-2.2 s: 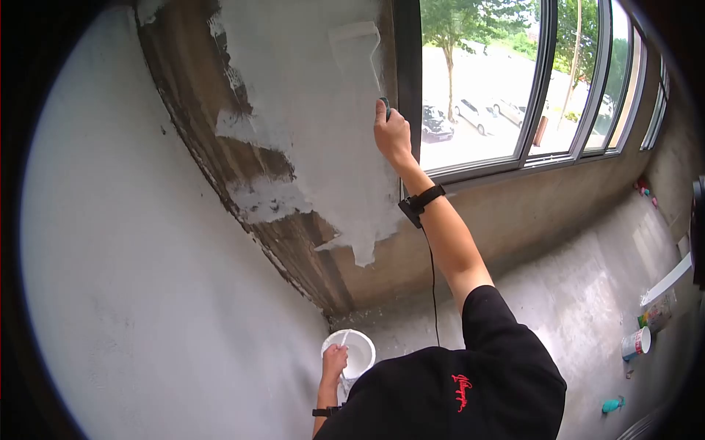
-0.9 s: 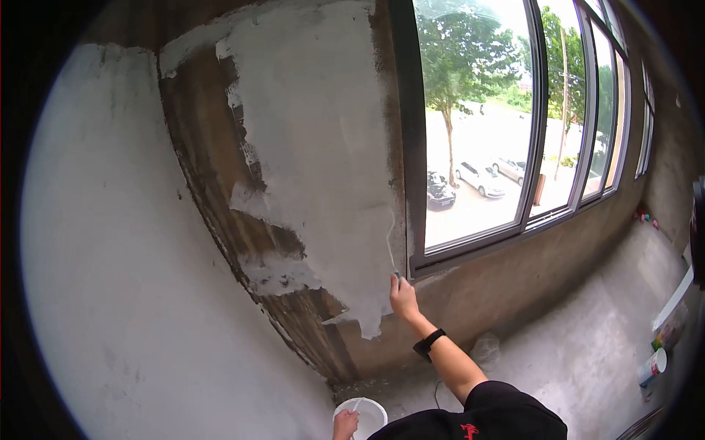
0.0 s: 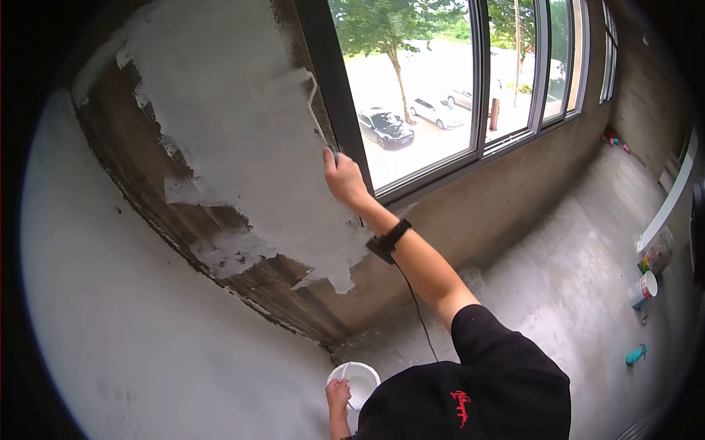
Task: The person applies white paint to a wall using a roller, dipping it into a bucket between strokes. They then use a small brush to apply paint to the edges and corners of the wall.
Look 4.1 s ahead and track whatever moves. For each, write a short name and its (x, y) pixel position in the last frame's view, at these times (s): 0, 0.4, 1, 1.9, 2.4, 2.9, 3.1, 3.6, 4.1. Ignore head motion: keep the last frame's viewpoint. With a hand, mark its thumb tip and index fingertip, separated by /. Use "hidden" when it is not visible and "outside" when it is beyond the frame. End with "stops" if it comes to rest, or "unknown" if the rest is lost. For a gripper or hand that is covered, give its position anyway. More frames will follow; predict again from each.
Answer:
small paint roller with blue handle: (312, 108) (275, 7) (313, 111) (361, 253) (273, 206) (183, 218) (162, 224) (241, 200) (279, 197)
white paint bucket: (354, 386) (349, 381) (351, 384) (351, 386) (339, 391) (331, 393) (330, 400) (331, 388) (338, 386)
left hand: (346, 379)/(346, 382) (343, 375)/(343, 378) (345, 375)/(345, 379) (346, 378)/(348, 383) (334, 382)/(338, 386) (327, 385)/(331, 389) (325, 390)/(328, 395) (332, 379)/(334, 384) (331, 378)/(334, 383)
right hand: (327, 150)/(332, 167) (278, 17)/(282, 46) (327, 156)/(334, 169) (378, 280)/(387, 288) (304, 228)/(324, 231) (216, 223)/(238, 217) (190, 224)/(210, 214) (282, 206)/(305, 201) (317, 213)/(339, 213)

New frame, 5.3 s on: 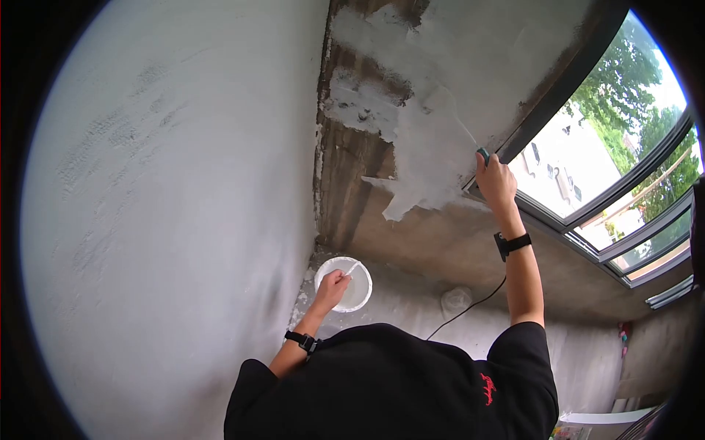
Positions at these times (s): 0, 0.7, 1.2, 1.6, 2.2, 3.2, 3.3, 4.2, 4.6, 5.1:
small paint roller with blue handle: (456, 115) (385, 79) (391, 83) (469, 146) (405, 113) (479, 165) (480, 166) (362, 79) (435, 133) (460, 132)
white paint bucket: (344, 284) (322, 286) (318, 282) (344, 277) (320, 289) (349, 279) (351, 279) (316, 284) (350, 283) (361, 283)
left hand: (349, 277)/(346, 283) (333, 276)/(330, 282) (327, 272)/(327, 276) (349, 270)/(347, 275) (331, 281)/(328, 287) (354, 275)/(351, 280) (356, 274)/(353, 279) (327, 277)/(323, 282) (358, 276)/(354, 280) (374, 275)/(369, 279)
right hand: (480, 155)/(491, 167) (411, 113)/(427, 125) (419, 118)/(436, 129) (485, 185)/(497, 196) (426, 148)/(441, 157) (492, 200)/(503, 211) (494, 203)/(504, 214) (384, 115)/(399, 124) (455, 172)/(467, 183) (477, 171)/(486, 184)

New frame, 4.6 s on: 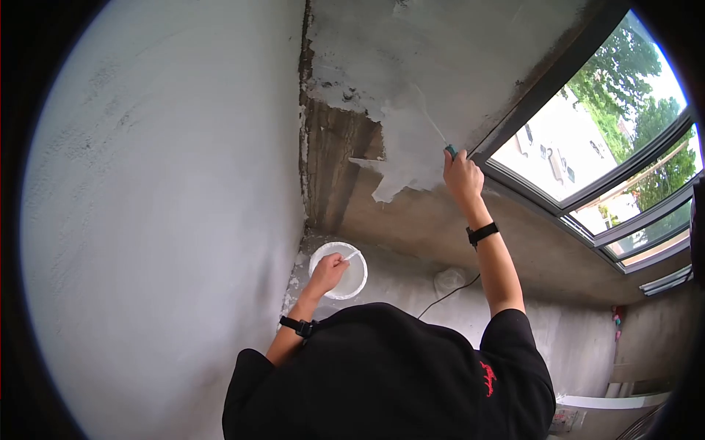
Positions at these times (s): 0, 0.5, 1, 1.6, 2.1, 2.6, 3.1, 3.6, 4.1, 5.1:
small paint roller with blue handle: (425, 112) (453, 111) (349, 28) (449, 115) (429, 99) (398, 46) (465, 127) (418, 76) (364, 45) (404, 232)
white paint bucket: (338, 271) (350, 271) (314, 266) (342, 261) (325, 266) (305, 266) (335, 270) (312, 270) (294, 279) (347, 278)
left hand: (347, 263)/(342, 267) (363, 261)/(358, 266) (325, 256)/(322, 262) (348, 255)/(343, 259) (335, 258)/(332, 260) (314, 255)/(311, 262) (338, 262)/(333, 267) (323, 262)/(319, 266) (305, 267)/(301, 272) (348, 272)/(344, 278)
right hand: (447, 153)/(460, 164) (470, 152)/(480, 166) (373, 65)/(390, 77) (465, 159)/(474, 172) (441, 141)/(450, 155) (420, 90)/(436, 105) (476, 168)/(484, 183) (429, 120)/(442, 134) (378, 90)/(393, 101) (409, 258)/(410, 272)

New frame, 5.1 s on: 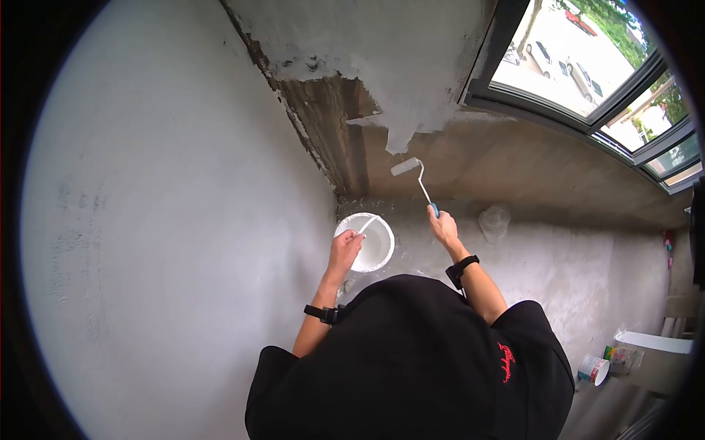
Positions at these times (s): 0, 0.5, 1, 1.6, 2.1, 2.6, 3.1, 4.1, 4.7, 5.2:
small paint roller with blue handle: (420, 180) (409, 220) (369, 246) (369, 262) (366, 262) (359, 266) (369, 255) (368, 263) (368, 250) (399, 166)
white paint bucket: (365, 242) (352, 246) (358, 248) (357, 256) (356, 256) (354, 263) (360, 257) (357, 252) (343, 250) (338, 244)
left hand: (363, 235)/(362, 242) (349, 232)/(348, 237) (351, 233)/(350, 241) (356, 232)/(355, 238) (355, 237)/(354, 243) (358, 236)/(357, 241) (358, 237)/(358, 244) (347, 233)/(347, 240) (330, 232)/(330, 239) (326, 232)/(330, 236)
right hand: (430, 206)/(437, 220) (437, 247)/(450, 259) (395, 266)/(398, 253) (393, 273)/(401, 274) (391, 270)/(401, 274) (382, 267)/(393, 260) (398, 249)/(412, 261) (400, 262)/(412, 274) (407, 267)/(416, 273) (414, 195)/(426, 198)

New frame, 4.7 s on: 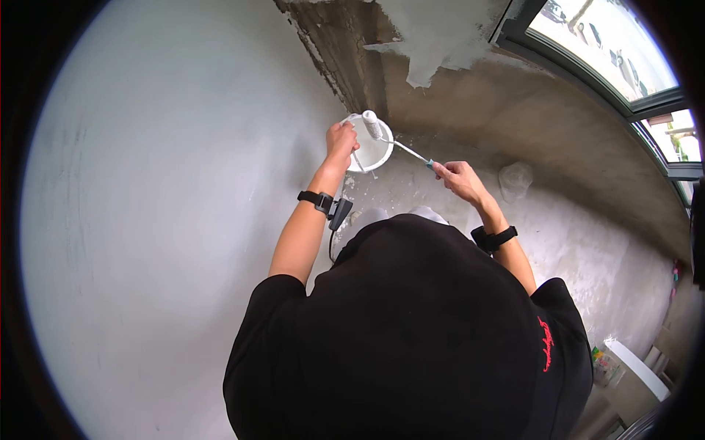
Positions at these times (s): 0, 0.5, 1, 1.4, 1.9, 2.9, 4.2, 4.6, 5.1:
small paint roller with blue handle: (393, 142) (435, 72) (393, 50) (369, 17) outside (365, 42) (383, 40) outside (397, 29)
white paint bucket: (365, 143) (360, 134) (349, 151) (347, 145) (353, 151) (345, 162) (349, 158) (356, 156) (354, 154)
left hand: (353, 122)/(353, 128) (350, 118)/(353, 124) (348, 140)/(352, 146) (344, 136)/(349, 142) (346, 141)/(350, 146) (339, 153)/(343, 159) (346, 152)/(349, 156) (352, 149)/(354, 154) (351, 146)/(354, 153)
right hand: (434, 165)/(441, 180) (448, 102)/(459, 110) (405, 76)/(415, 85) (382, 50)/(393, 55) (352, 27)/(360, 31) (358, 65)/(360, 77) (382, 66)/(384, 80) (396, 27)/(396, 42) (393, 57)/(396, 70)

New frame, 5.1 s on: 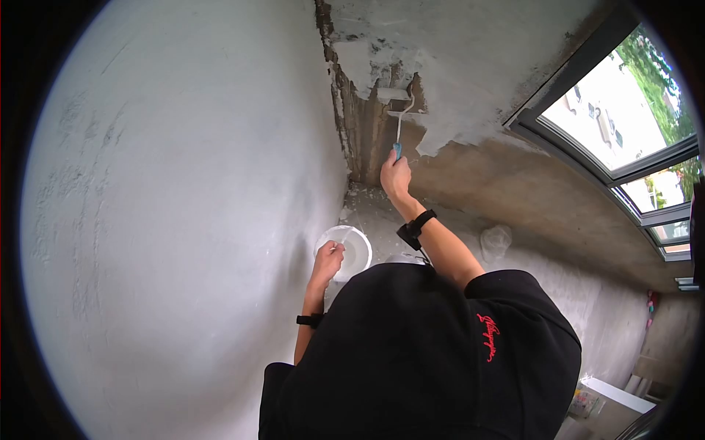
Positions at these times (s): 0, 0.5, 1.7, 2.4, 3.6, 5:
small paint roller with blue handle: (401, 114) (401, 119) (402, 139) (414, 90) (371, 84) (394, 74)
white paint bucket: (344, 253) (341, 252) (341, 250) (343, 250) (326, 251) (326, 249)
left hand: (341, 245)/(344, 251) (337, 244)/(339, 249) (338, 243)/(341, 248) (339, 242)/(342, 248) (326, 243)/(329, 249) (327, 238)/(330, 243)
right hand: (392, 150)/(394, 162) (395, 152)/(395, 165) (396, 163)/(395, 177) (405, 136)/(405, 148) (408, 113)/(419, 113) (417, 110)/(427, 108)

